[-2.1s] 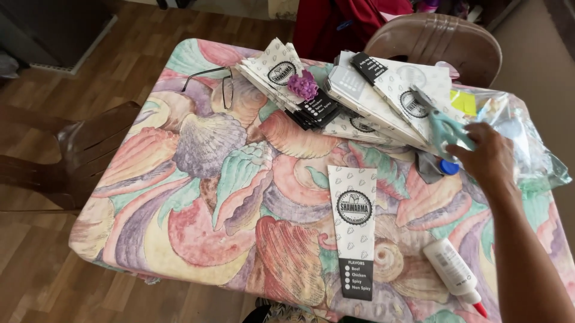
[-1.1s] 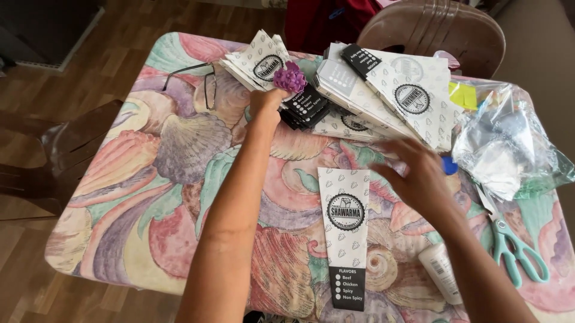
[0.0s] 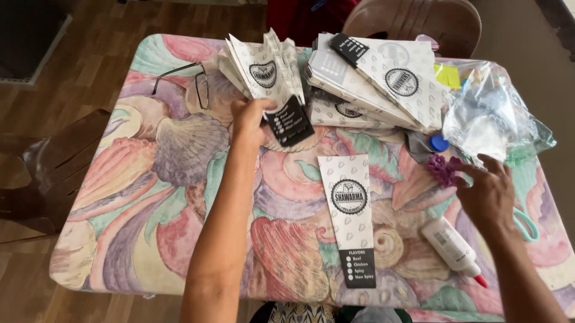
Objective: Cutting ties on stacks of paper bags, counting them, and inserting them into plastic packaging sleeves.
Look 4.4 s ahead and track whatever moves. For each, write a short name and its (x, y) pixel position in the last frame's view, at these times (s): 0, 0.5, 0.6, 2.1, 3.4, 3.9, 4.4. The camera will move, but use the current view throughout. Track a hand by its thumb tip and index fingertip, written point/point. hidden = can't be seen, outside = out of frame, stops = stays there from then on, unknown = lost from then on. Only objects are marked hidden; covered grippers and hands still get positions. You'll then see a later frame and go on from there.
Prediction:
purple flower hair clip: (442, 170) (455, 183) stops
stack of black-tipped shawarma paper bags: (269, 88) (297, 236) (298, 238) (388, 287) (397, 247) (403, 251) (425, 277)
single shawarma paper bag: (350, 218) (365, 213) (371, 214) hidden hidden hidden hidden
left hand: (275, 105)/(258, 101) (301, 260)/(280, 230) (299, 263)/(277, 232) (363, 322)/(340, 217) (386, 274)/(348, 218) (378, 298)/(356, 212) (378, 290)/(348, 211)
right hand: (457, 180)/(455, 164) (367, 212)/(383, 202) (376, 208)/(390, 199) (356, 259)/(371, 236) (372, 254)/(362, 226) (365, 287)/(374, 231) outside/(440, 233)

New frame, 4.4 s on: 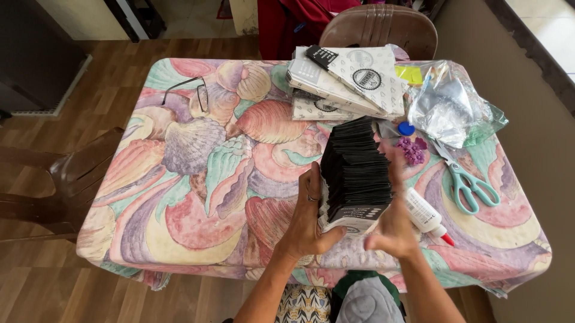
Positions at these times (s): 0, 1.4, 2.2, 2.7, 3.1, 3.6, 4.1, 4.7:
stack of black-tipped shawarma paper bags: (352, 179) (354, 187) (343, 178) (376, 186) (355, 178) (353, 172) stops
left hand: (344, 229)/(314, 163) (345, 236)/(315, 160) (348, 196)/(338, 194) (354, 209)/(320, 148) (354, 214)/(322, 152) (356, 213)/(316, 143) (355, 221)/(317, 147) (347, 213)/(309, 146)
right hand: (357, 251)/(379, 169) (411, 257)/(399, 127) (326, 208)/(362, 182) (388, 196)/(399, 180) (351, 207)/(367, 168) (345, 214)/(353, 180) (337, 231)/(345, 198) (370, 268)/(403, 133)

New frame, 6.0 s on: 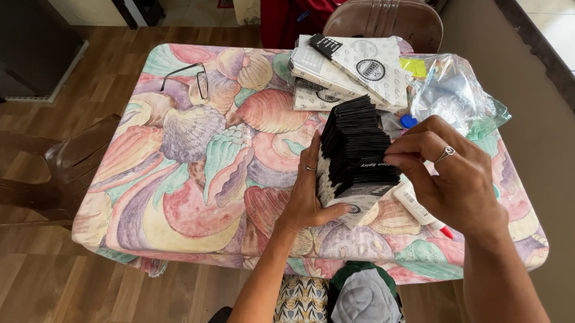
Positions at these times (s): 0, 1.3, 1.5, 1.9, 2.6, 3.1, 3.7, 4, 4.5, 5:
stack of black-tipped shawarma paper bags: (355, 160) (354, 160) (352, 159) (352, 161) (355, 162) (359, 163) (360, 161) (365, 185) (353, 174) (366, 185)
left hand: (351, 204)/(316, 133) (352, 204)/(310, 131) (353, 202)/(310, 126) (354, 203)/(317, 130) (352, 205)/(328, 141) (354, 197)/(325, 139) (354, 184)/(325, 130) (352, 210)/(344, 191) (351, 200)/(341, 191) (371, 222)/(355, 201)
right hand: (392, 152)/(393, 154) (386, 222)/(412, 122) (338, 218)/(351, 170) (330, 212)/(333, 186) (349, 226)/(359, 166) (342, 195)/(351, 180) (347, 188)/(360, 165) (363, 188)/(377, 172) (363, 204)/(372, 187) (366, 213)/(376, 201)

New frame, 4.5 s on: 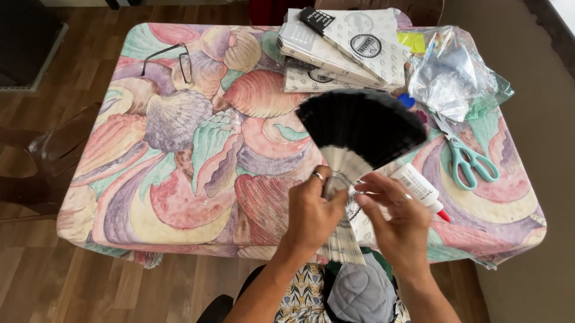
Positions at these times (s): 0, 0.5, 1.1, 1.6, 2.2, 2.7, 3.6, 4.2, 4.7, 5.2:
stack of black-tipped shawarma paper bags: (350, 163) (364, 176) (363, 172) (387, 181) (381, 154) (362, 147) (365, 152) (365, 150) (322, 179) (322, 205)
left hand: (348, 191)/(338, 182) (369, 215)/(352, 193) (360, 200)/(352, 187) (321, 168)/(327, 159) (352, 179)/(351, 161) (364, 195)/(330, 124) (362, 196)/(327, 129) (371, 196)/(336, 128) (336, 191)/(316, 161) (310, 172)/(290, 139)
right hand: (361, 196)/(370, 178) (365, 204)/(375, 191) (370, 188)/(379, 177) (432, 197)/(452, 163) (369, 186)/(361, 186) (333, 205)/(340, 183) (404, 245)/(461, 77) (350, 193)/(347, 184) (343, 220)/(346, 189) (345, 228)/(345, 210)

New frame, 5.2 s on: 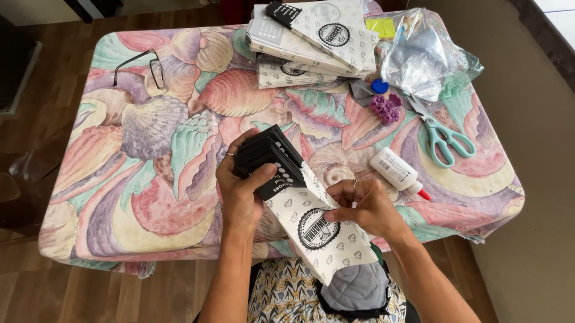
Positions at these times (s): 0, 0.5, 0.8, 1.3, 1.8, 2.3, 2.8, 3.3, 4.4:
stack of black-tipped shawarma paper bags: (300, 199) (290, 205) (260, 184) (281, 160) (297, 145) (298, 144) (301, 145) (303, 142) (297, 160)
left hand: (281, 167)/(258, 136) (244, 152)/(227, 148) (196, 144)/(187, 151) (221, 137)/(204, 136) (236, 134)/(226, 124) (237, 133)/(227, 123) (241, 134)/(231, 124) (242, 133)/(233, 125) (295, 157)/(303, 157)
right hand: (327, 220)/(325, 202) (326, 221)/(314, 199) (320, 199)/(315, 165) (324, 158)/(330, 135) (334, 138)/(341, 122) (339, 139)/(346, 122) (330, 139)/(350, 120) (339, 134)/(346, 119) (338, 159)/(348, 134)

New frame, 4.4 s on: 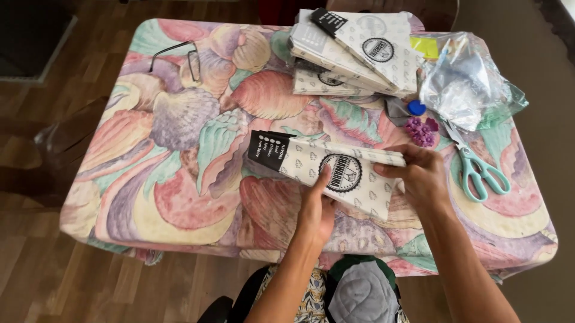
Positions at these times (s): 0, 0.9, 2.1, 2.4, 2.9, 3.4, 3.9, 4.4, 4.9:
stack of black-tipped shawarma paper bags: (323, 170) (361, 181) (341, 173) (348, 175) (346, 173) (348, 178) (422, 189) (488, 257) (486, 277)
left hand: (323, 168)/(329, 168) (343, 185)/(342, 185) (348, 209)/(300, 138) (346, 212)/(308, 145) (350, 208)/(306, 145) (342, 196)/(306, 148) (346, 229)/(345, 202) (413, 247)/(411, 253) (493, 259)/(487, 252)
right hand: (367, 176)/(380, 152) (375, 192)/(393, 172) (341, 235)/(383, 149) (336, 240)/(390, 129) (339, 192)/(357, 138) (337, 194)/(364, 162) (453, 188)/(474, 157) (488, 298)/(566, 217) (502, 287)/(507, 271)

